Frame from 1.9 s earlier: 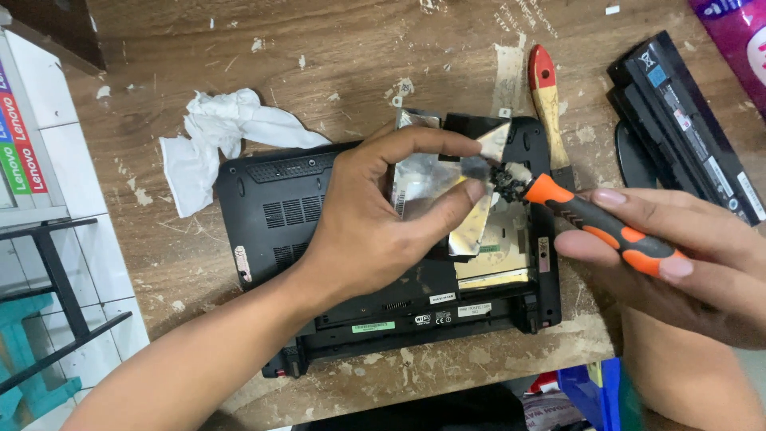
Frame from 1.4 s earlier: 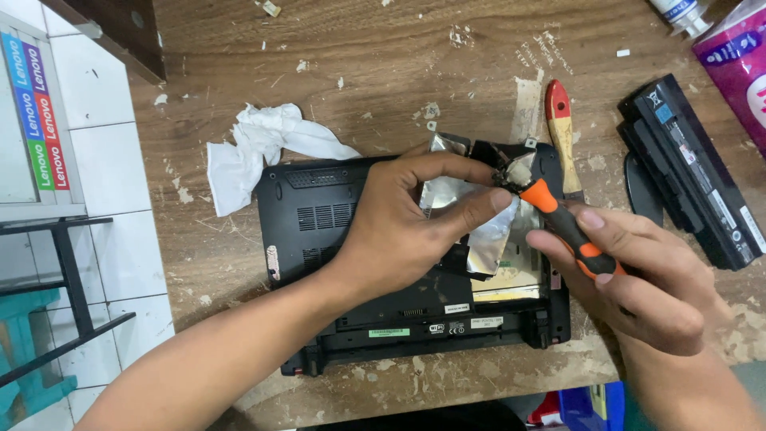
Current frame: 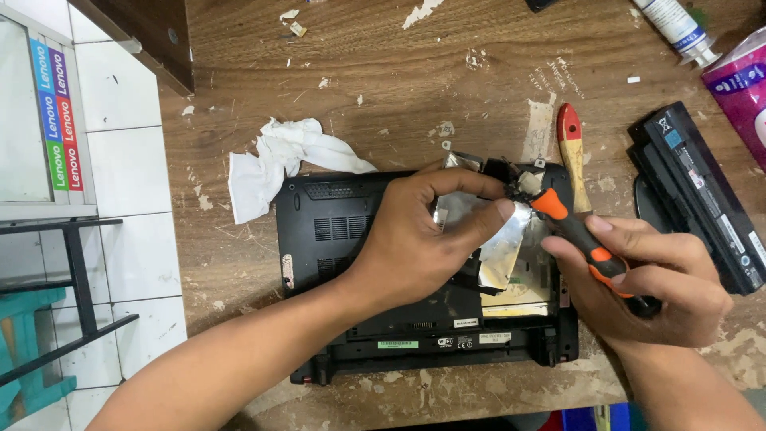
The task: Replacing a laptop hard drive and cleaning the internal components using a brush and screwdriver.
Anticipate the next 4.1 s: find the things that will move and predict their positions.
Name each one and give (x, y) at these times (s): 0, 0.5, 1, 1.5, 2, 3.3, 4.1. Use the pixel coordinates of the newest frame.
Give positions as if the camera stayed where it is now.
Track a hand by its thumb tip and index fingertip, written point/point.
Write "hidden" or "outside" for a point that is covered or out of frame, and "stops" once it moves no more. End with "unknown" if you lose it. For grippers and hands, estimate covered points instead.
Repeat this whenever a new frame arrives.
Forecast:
right hand: (546, 254)/(615, 294) (538, 262)/(619, 296) (538, 263)/(622, 302) (532, 268)/(613, 298) (550, 236)/(630, 253) (542, 234)/(579, 251) (550, 225)/(588, 247)

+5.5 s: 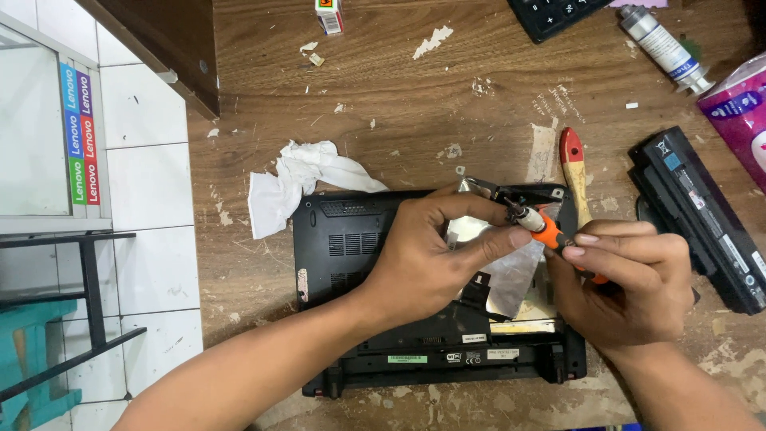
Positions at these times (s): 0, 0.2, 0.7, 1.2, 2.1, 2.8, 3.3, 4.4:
orange and black screwdriver: (563, 243) (560, 243) (559, 242) (597, 232) (591, 247) (586, 244) (658, 247) (627, 247)
hard drive in foil-covered metal caddy: (499, 249) (500, 250) (497, 246) (497, 238) (490, 231) (486, 228) (491, 237) (489, 241)
left hand: (526, 234)/(515, 231) (524, 231)/(516, 228) (520, 225)/(515, 224) (517, 224)/(519, 222) (511, 214)/(514, 210) (507, 208)/(512, 203) (522, 244)/(486, 233) (524, 255)/(475, 242)
right hand: (549, 239)/(578, 255) (561, 237)/(571, 258) (550, 234)/(570, 253) (577, 237)/(618, 228) (595, 246)/(599, 240) (579, 243)/(598, 236) (651, 260)/(678, 239) (627, 250)/(638, 252)

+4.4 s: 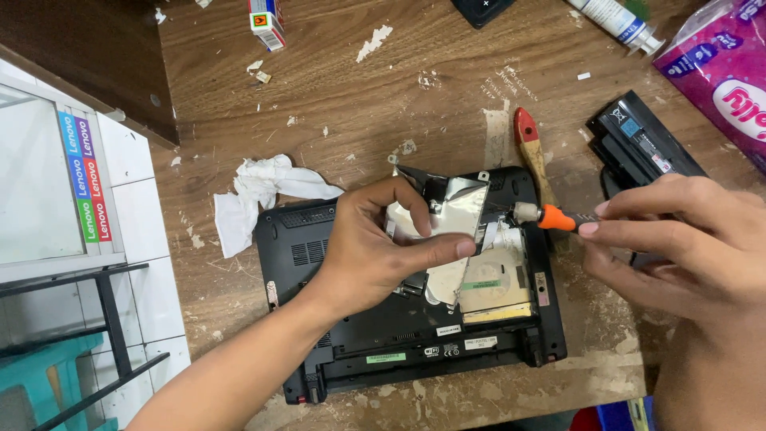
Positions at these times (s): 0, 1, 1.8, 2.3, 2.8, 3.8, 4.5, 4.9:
orange and black screwdriver: (577, 221) (561, 216) (539, 210) (544, 212) (544, 213) (550, 217) stops
hard drive in foil-covered metal caddy: (436, 232) (421, 224) (421, 222) (423, 224) stops
left hand: (472, 242)/(422, 235) (456, 240)/(381, 156) (446, 231)/(422, 169) (445, 233)/(425, 182) (450, 235)/(427, 190) (452, 239)/(429, 193) (452, 246)/(426, 199) (451, 242)/(421, 197)
right hand: (579, 225)/(586, 226) (551, 234)/(582, 226) (548, 210)/(552, 229) (549, 211)/(556, 221) (546, 211)/(550, 219) (532, 240)/(549, 220) (539, 231)/(555, 222) (532, 237)/(564, 226)

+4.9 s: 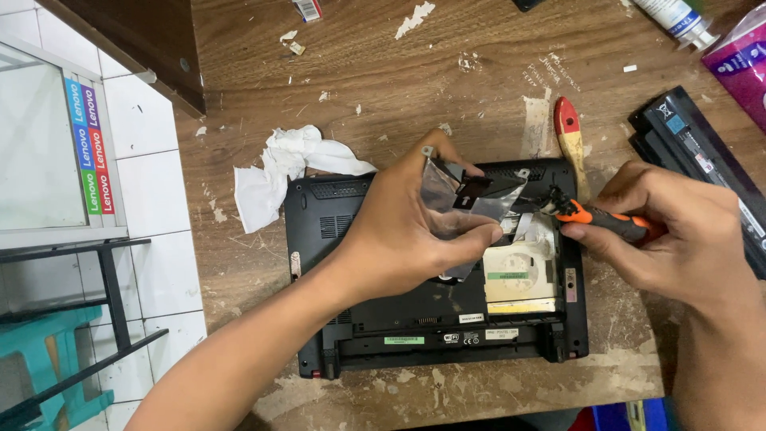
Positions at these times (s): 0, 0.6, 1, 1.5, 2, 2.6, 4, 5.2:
orange and black screwdriver: (592, 215) (588, 219) (593, 220) (605, 221) (623, 244) (616, 257) (654, 264) (641, 222)
hard drive in foil-covered metal caddy: (468, 215) (469, 216) (468, 220) (465, 218) (457, 236) (451, 243) (515, 254) (462, 225)
left hand: (496, 231)/(467, 182) (497, 233)/(471, 187) (501, 236)/(473, 181) (502, 231)/(479, 160) (481, 255)/(479, 176) (462, 270)/(472, 190) (457, 268)/(532, 232) (499, 242)/(509, 238)
right hand: (569, 232)/(604, 222) (587, 220)/(594, 221) (592, 219)/(588, 220) (576, 221)/(615, 203) (587, 248)/(634, 225) (590, 263)/(622, 236) (551, 251)/(610, 268) (618, 232)/(644, 204)

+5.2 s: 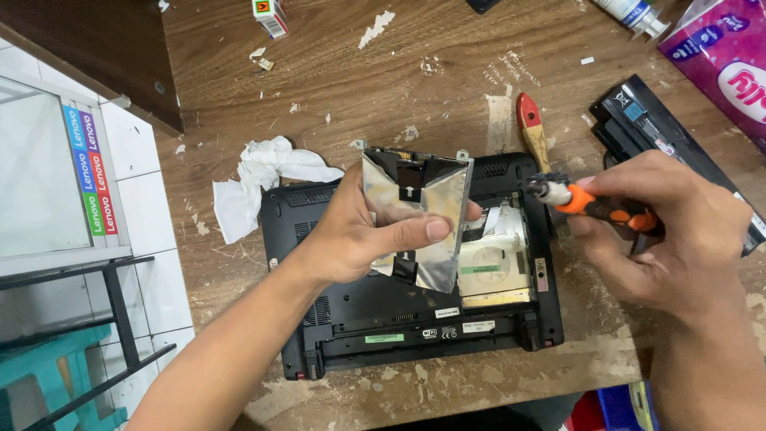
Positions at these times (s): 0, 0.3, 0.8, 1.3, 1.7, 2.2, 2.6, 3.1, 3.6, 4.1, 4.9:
orange and black screwdriver: (592, 205) (566, 213) (558, 208) (554, 205) (557, 208) (551, 208) stops
hard drive in foil-covered metal caddy: (414, 218) (417, 219) (417, 216) (421, 212) (427, 216) (427, 216) (428, 215) (425, 215) (430, 214) stops
left hand: (448, 231)/(461, 227) (451, 237)/(467, 217) (456, 234)/(468, 217) (448, 231)/(421, 159) (449, 238)/(438, 170) (450, 232)/(434, 186) (451, 231)/(428, 175) (451, 229)/(426, 166) (452, 236)/(423, 166) (452, 234)/(423, 169) (452, 227)/(436, 176)
right hand: (572, 215)/(594, 187) (554, 208)/(568, 192) (544, 200)/(557, 194) (558, 212)/(556, 198) (565, 197)/(586, 223) (556, 204)/(569, 215) (559, 197)/(570, 220) (547, 209)/(550, 211) (536, 220)/(564, 215) (534, 223)/(568, 219) (534, 227)/(539, 217)

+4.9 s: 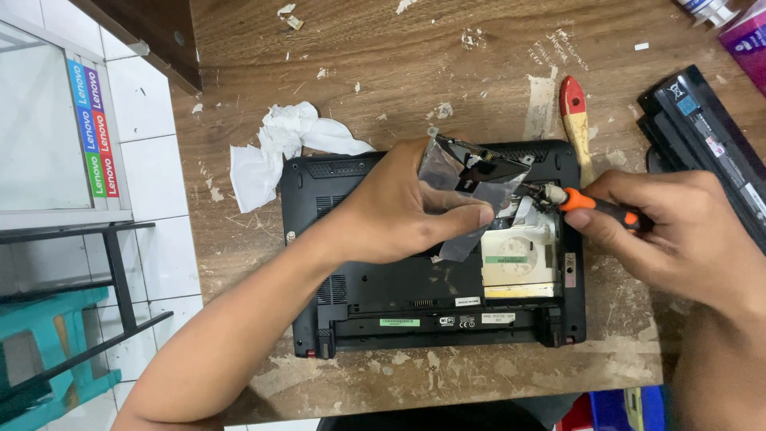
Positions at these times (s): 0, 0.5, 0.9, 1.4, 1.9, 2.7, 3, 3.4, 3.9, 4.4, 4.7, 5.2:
orange and black screwdriver: (589, 205) (596, 187) (585, 175) (720, 63) (584, 116) (578, 191) (583, 199) (579, 206) (575, 208) (578, 205) (554, 214) (550, 214)
hard drive in foil-covered metal caddy: (469, 194) (461, 186) (456, 164) (569, 184) (479, 221) (469, 202) (469, 200) (469, 201) (467, 199) (474, 203) (476, 214) (476, 232)
left hand: (492, 214)/(471, 159) (495, 197)/(491, 173) (478, 161)/(466, 144) (467, 169)/(513, 181) (517, 223)/(512, 147) (505, 193)/(507, 180) (506, 193)/(507, 185) (504, 194)/(507, 188) (498, 192)/(507, 181) (517, 218)/(509, 190) (520, 214)/(510, 189) (514, 207)/(520, 196)
right hand: (569, 220)/(575, 211) (562, 213)/(598, 203) (518, 218)/(553, 205) (594, 124)/(678, 102) (590, 118)/(582, 157) (573, 209)/(576, 187) (587, 210)/(573, 191) (583, 212)/(563, 201) (553, 222)/(571, 187) (553, 218)/(583, 181) (532, 227)/(565, 194) (524, 231)/(566, 205)

